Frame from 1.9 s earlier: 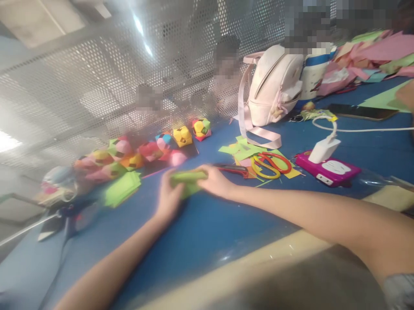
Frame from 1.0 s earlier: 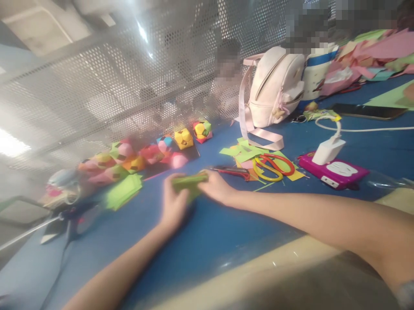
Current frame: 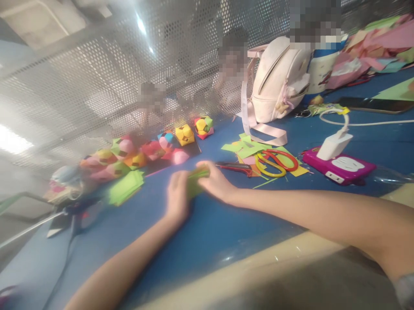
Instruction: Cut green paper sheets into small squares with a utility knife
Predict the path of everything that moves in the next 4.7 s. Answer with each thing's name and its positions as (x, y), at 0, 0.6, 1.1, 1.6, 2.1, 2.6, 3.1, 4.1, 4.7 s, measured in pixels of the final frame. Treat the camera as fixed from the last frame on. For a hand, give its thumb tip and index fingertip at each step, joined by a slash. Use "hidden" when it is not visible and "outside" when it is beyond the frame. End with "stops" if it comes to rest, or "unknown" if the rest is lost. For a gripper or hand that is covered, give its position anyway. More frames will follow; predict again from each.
stack of small green paper squares: (196, 181) (194, 176) (193, 178) (193, 177) (193, 174) (192, 177) (194, 177) (187, 174) (196, 181)
red utility knife: (234, 167) (234, 167) (234, 167) (234, 167) (234, 167) (234, 167) (234, 167) (241, 157) (239, 158)
left hand: (184, 174)/(188, 175) (191, 185)/(190, 176) (189, 185)/(190, 176) (191, 186)/(190, 175) (190, 185)/(189, 174) (189, 183)/(186, 175) unknown
right hand: (199, 182)/(197, 168) (203, 177)/(201, 172) (203, 179)/(198, 174) (202, 180)/(196, 175) (201, 177)/(195, 174) (202, 178)/(194, 173) (199, 174)/(199, 170) (230, 149)/(233, 152) (198, 177)/(202, 177)

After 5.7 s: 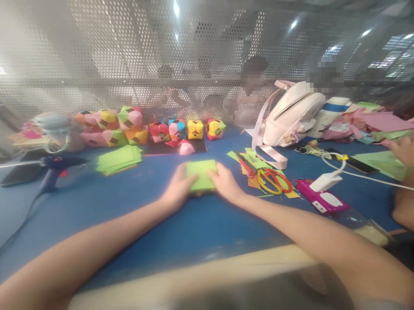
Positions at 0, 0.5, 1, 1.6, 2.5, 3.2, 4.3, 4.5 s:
stack of small green paper squares: (201, 175) (216, 162) (216, 163) (215, 162) (215, 162) (214, 163) stops
left hand: (200, 173)/(194, 163) (205, 183)/(203, 171) (210, 189)/(215, 180) (210, 189)/(215, 186) (209, 190)/(214, 191) (209, 192)/(214, 194) (208, 195)/(213, 198) (207, 196)/(214, 200)
right hand: (207, 171)/(207, 171) (223, 160)/(221, 159) (222, 161)/(220, 157) stops

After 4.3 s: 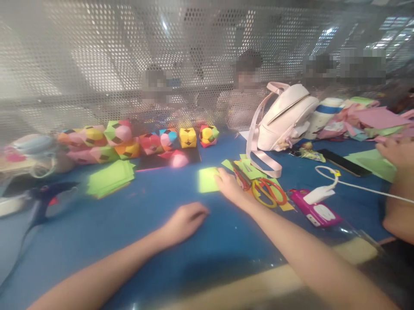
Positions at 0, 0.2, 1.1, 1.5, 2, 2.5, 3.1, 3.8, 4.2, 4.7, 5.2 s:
stack of small green paper squares: (209, 178) (209, 178) (211, 157) stops
loose stack of larger green sheets: (111, 178) (111, 178) (111, 178) (111, 178) (112, 178) (113, 179) (113, 178) (113, 178) (118, 168) (160, 169) (182, 182)
bunch of orange paper sheets: hidden hidden hidden hidden hidden hidden hidden hidden (111, 192) (131, 191) (151, 210)
left hand: (204, 215)/(210, 217) (203, 216)/(210, 218) (199, 222)/(209, 223) (175, 188)/(184, 186) (118, 193)/(119, 191) (119, 195)/(123, 192) (119, 196)/(122, 193) (118, 196)/(123, 193) (97, 191)/(96, 180) (119, 187)/(118, 182) (122, 186)/(118, 183)

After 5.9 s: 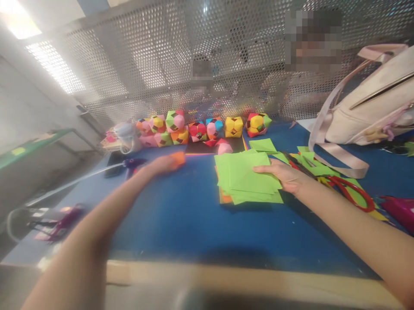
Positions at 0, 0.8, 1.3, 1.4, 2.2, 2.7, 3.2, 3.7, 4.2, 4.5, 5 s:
loose stack of larger green sheets: (248, 177) (246, 178) (252, 168) (254, 168) (239, 181) (235, 184) (236, 184) (246, 189) (242, 176) (255, 152) (238, 170)
single orange paper square: (177, 159) (178, 160) (179, 160) (176, 161) (175, 162) (172, 162) (180, 157) (236, 180) (218, 178) (201, 171) (218, 182)
bunch of orange paper sheets: (225, 197) (228, 203) (233, 193) (234, 192) (229, 204) stops
right hand: (250, 171)/(247, 164) (251, 172)/(245, 165) (257, 164)/(252, 156) (258, 162)/(253, 155) (244, 177)/(244, 170) (242, 179)/(240, 173) (243, 179)/(241, 172) (241, 179)/(238, 169) (245, 172)/(243, 166) (258, 154)/(254, 152) (248, 167)/(241, 161)

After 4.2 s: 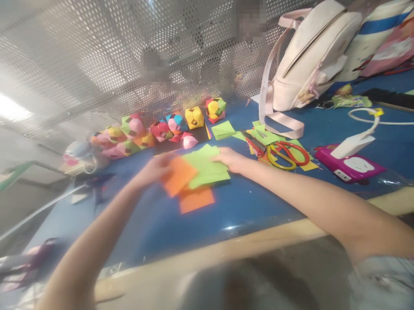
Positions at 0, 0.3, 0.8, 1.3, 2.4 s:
loose stack of larger green sheets: (204, 166) (210, 141) (197, 162) (195, 185) (195, 190)
single orange paper square: (178, 176) (162, 174) (177, 179) hidden hidden
bunch of orange paper sheets: (195, 198) (195, 198) (195, 198) (181, 211) (186, 217)
left hand: (172, 170)/(178, 156) (158, 168)/(162, 155) (185, 170)/(185, 162) (180, 184)/(177, 170) unknown
right hand: (206, 162)/(204, 156) (213, 142)/(209, 141) (204, 157)/(198, 153) (199, 178)/(195, 169) (201, 179)/(194, 170)

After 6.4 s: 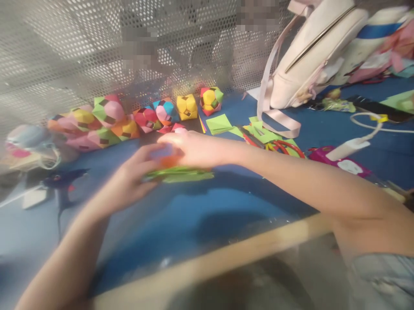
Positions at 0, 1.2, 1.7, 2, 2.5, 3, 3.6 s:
loose stack of larger green sheets: (181, 174) (203, 143) (207, 148) (202, 147) (200, 143) (201, 142) (184, 149)
left hand: (163, 176)/(172, 169) (187, 153)/(190, 139) (196, 155)/(195, 153) (194, 155)/(192, 142) (196, 153)/(194, 143) (197, 151)/(193, 144) (198, 156)/(196, 147)
right hand: (175, 163)/(159, 151) (213, 150)/(210, 140) (217, 149)/(214, 136) (217, 148)/(215, 136) (215, 144)/(212, 134) (213, 144)/(210, 137) (193, 150)/(178, 130)

